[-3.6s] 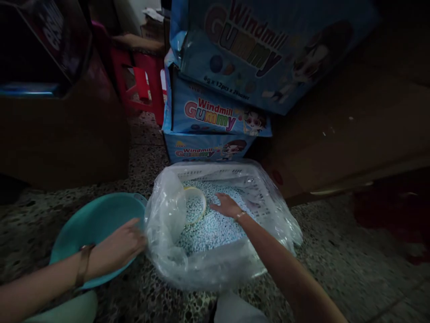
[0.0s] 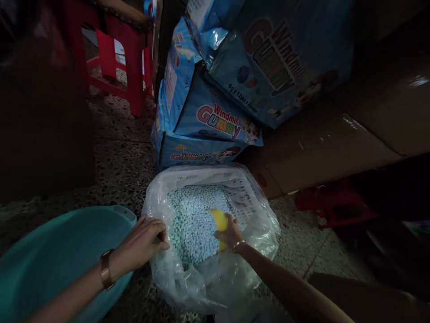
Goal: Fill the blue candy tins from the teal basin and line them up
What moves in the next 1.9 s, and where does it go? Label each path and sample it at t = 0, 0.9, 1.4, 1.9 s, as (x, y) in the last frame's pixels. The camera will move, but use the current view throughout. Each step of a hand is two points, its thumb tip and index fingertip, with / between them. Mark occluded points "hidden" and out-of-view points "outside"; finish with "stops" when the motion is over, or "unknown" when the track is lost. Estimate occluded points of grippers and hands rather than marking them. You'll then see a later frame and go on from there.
yellow bowl with white inside: (219, 226) (212, 213) (259, 197) (337, 319)
teal plastic basin: (64, 264) hidden hidden (218, 177)
right hand: (217, 233)/(226, 216) (213, 229)/(218, 201) (260, 203)/(263, 191) unknown

